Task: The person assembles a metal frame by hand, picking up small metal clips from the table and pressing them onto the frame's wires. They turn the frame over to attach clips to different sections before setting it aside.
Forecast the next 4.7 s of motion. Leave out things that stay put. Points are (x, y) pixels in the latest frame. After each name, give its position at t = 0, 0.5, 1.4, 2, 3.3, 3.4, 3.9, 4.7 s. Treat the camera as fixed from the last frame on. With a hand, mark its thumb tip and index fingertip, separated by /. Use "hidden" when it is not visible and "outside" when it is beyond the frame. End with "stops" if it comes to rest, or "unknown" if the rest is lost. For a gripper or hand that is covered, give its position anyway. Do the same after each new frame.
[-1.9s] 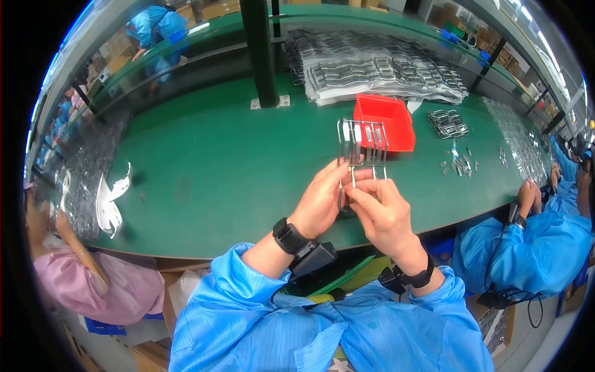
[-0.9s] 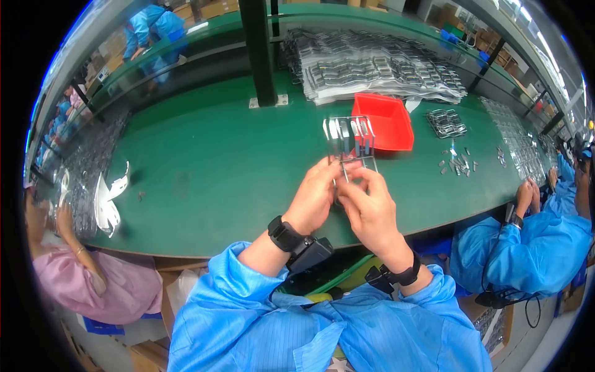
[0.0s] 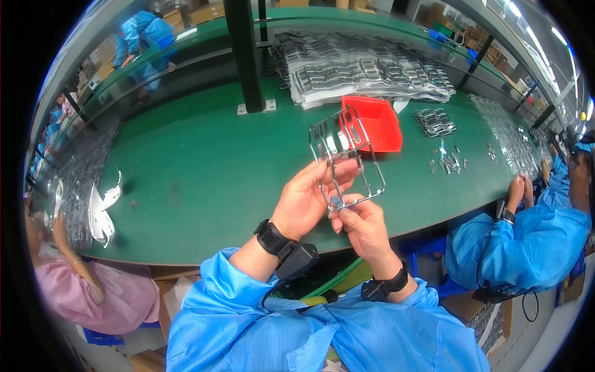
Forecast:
metal wire frame: (346, 158) (333, 154) (364, 198) (362, 199) (355, 198) stops
left hand: (320, 159)/(343, 154) (315, 162)/(332, 153) (358, 196)/(363, 194) (360, 198)/(362, 198) (353, 194)/(357, 194) (352, 194)/(356, 194) (351, 190)/(353, 190) (354, 195)/(356, 194)
right hand: (344, 209)/(337, 201) (377, 203)/(373, 200) (394, 181)/(391, 184) (393, 174)/(390, 176) (386, 188)/(389, 171) (385, 180)/(388, 169) (381, 161)/(376, 151) (383, 166)/(379, 161)

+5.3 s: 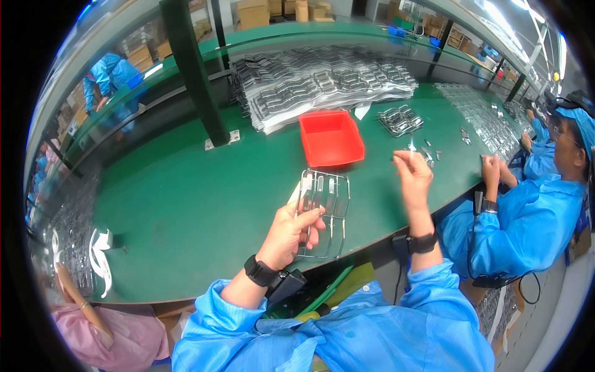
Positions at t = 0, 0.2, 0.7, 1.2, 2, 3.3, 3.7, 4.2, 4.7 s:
metal wire frame: (323, 214) (323, 214) (336, 223) (338, 227) (338, 230) (315, 190) (320, 193) (316, 199) (313, 202)
left hand: (317, 210)/(321, 210) (318, 210)/(322, 211) (331, 222)/(335, 224) (334, 230)/(338, 230) (326, 225)/(334, 225) (324, 216)/(315, 189) (323, 216)/(317, 195) (324, 216)/(318, 195) (321, 211)/(318, 194)
right hand: (396, 161)/(396, 156) (416, 168)/(414, 164) (358, 196)/(354, 189) (353, 202)/(347, 198) (369, 201)/(359, 199) (333, 204)/(330, 208) (334, 206)/(330, 212) (339, 205)/(330, 209) (337, 208)/(334, 209)

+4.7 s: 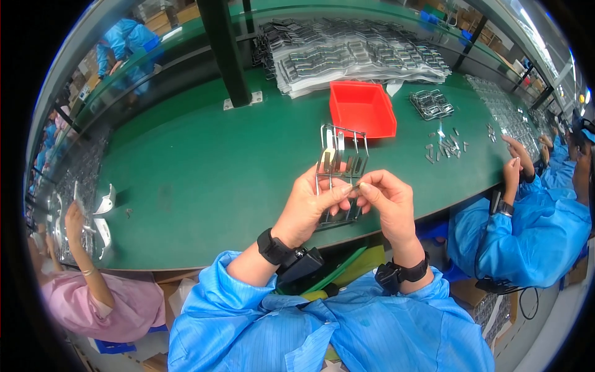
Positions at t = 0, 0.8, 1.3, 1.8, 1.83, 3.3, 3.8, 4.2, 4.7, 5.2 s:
metal wire frame: (340, 175) (341, 172) (350, 184) (356, 187) (355, 187) (358, 189) (365, 192) (362, 194) (364, 196) (359, 192)
small metal clip: (356, 188) (354, 191) (430, 162) stops
small metal clip: hidden hidden hidden hidden hidden hidden hidden hidden (378, 197) (439, 171)
left hand: (348, 186)/(346, 167) (350, 191)/(344, 164) (336, 177)/(347, 177) (342, 179)/(353, 181) (343, 179)/(354, 182) (348, 188)/(358, 187) (353, 190)/(356, 199) (349, 183)/(360, 188) (348, 184)/(358, 190) (341, 181)/(350, 188)
right hand: (364, 184)/(360, 185) (361, 187)/(357, 182) (435, 163)/(436, 160) (430, 164)/(431, 156) (433, 165)/(433, 158) (378, 180)/(371, 178) (390, 181)/(387, 164) (401, 187)/(390, 174) (388, 196)/(380, 199) (441, 175)/(443, 172)

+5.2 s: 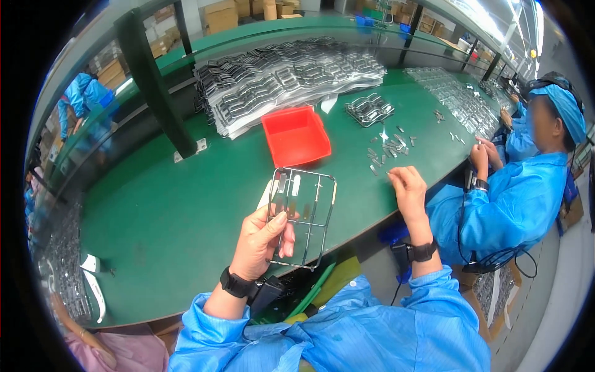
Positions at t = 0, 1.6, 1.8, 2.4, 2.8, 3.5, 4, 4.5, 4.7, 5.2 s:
metal wire frame: (301, 219) (311, 243) (312, 239) (318, 241) (304, 240) (310, 244) (317, 253) (311, 248) (309, 244) (307, 236)
left hand: (281, 212)/(294, 216) (297, 235)/(302, 236) (294, 228)/(304, 230) (303, 231)/(311, 232) (289, 232)/(296, 235) (294, 237)/(300, 239) (298, 246)/(303, 245) (293, 239)/(299, 242) (295, 237)/(299, 239) (292, 227)/(296, 230)
right hand: (392, 176)/(392, 173) (330, 204)/(319, 206) (339, 206)/(336, 193) (329, 203)/(324, 199) (311, 221)/(318, 199) (322, 207)/(317, 207) (330, 225)/(324, 220) (312, 222)/(321, 208) (317, 210)/(313, 218) (401, 170)/(405, 167)

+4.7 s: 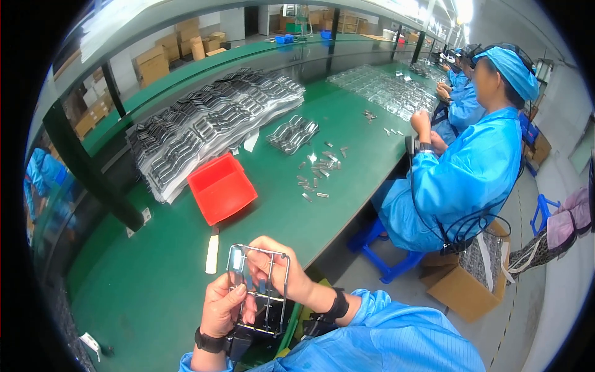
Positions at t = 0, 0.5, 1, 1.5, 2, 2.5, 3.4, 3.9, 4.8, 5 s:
metal wire frame: (257, 290) (253, 283) (255, 277) (257, 276) (271, 284) (272, 297) (276, 298) (270, 297) (265, 273) (260, 271)
left hand: (242, 287)/(248, 287) (236, 279)/(242, 280) (239, 274)/(245, 276) (246, 276)/(255, 279) (263, 286)/(264, 291) (257, 294)/(266, 297) (262, 295)/(266, 304) (259, 296)/(262, 302) (248, 278)/(254, 278) (245, 271)/(252, 275)
right hand: (252, 258)/(252, 265) (337, 186)/(340, 182) (320, 200)/(315, 196) (262, 232)/(251, 230) (268, 260)/(261, 259) (271, 262)/(259, 274) (286, 262)/(277, 259) (286, 219)/(286, 223) (290, 229)/(286, 221) (271, 243)/(269, 238)

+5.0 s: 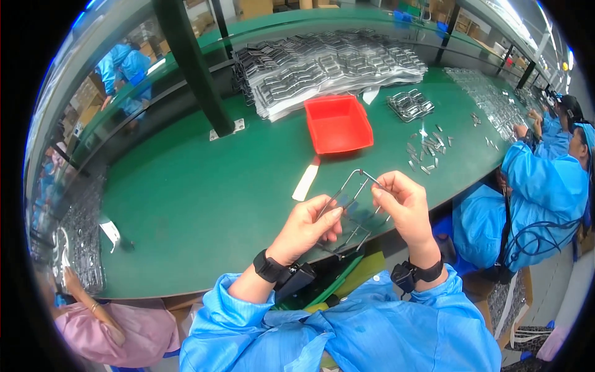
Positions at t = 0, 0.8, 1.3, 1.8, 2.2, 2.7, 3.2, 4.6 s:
metal wire frame: (352, 214) (362, 229) (358, 227) (355, 226) (354, 241) (354, 243) (353, 239) (357, 231)
left hand: (339, 209)/(342, 216) (343, 215)/(340, 229) (340, 217)/(340, 232) (340, 217)/(339, 216) (345, 227)/(341, 224) (347, 232)/(339, 225) (340, 228)/(332, 222) (346, 224)/(342, 227)
right hand: (376, 192)/(374, 186) (357, 198)/(349, 202) (345, 207)/(341, 207) (357, 205)/(350, 200) (354, 220)/(349, 217) (354, 224)/(353, 228) (437, 169)/(438, 173) (359, 222)/(349, 223)

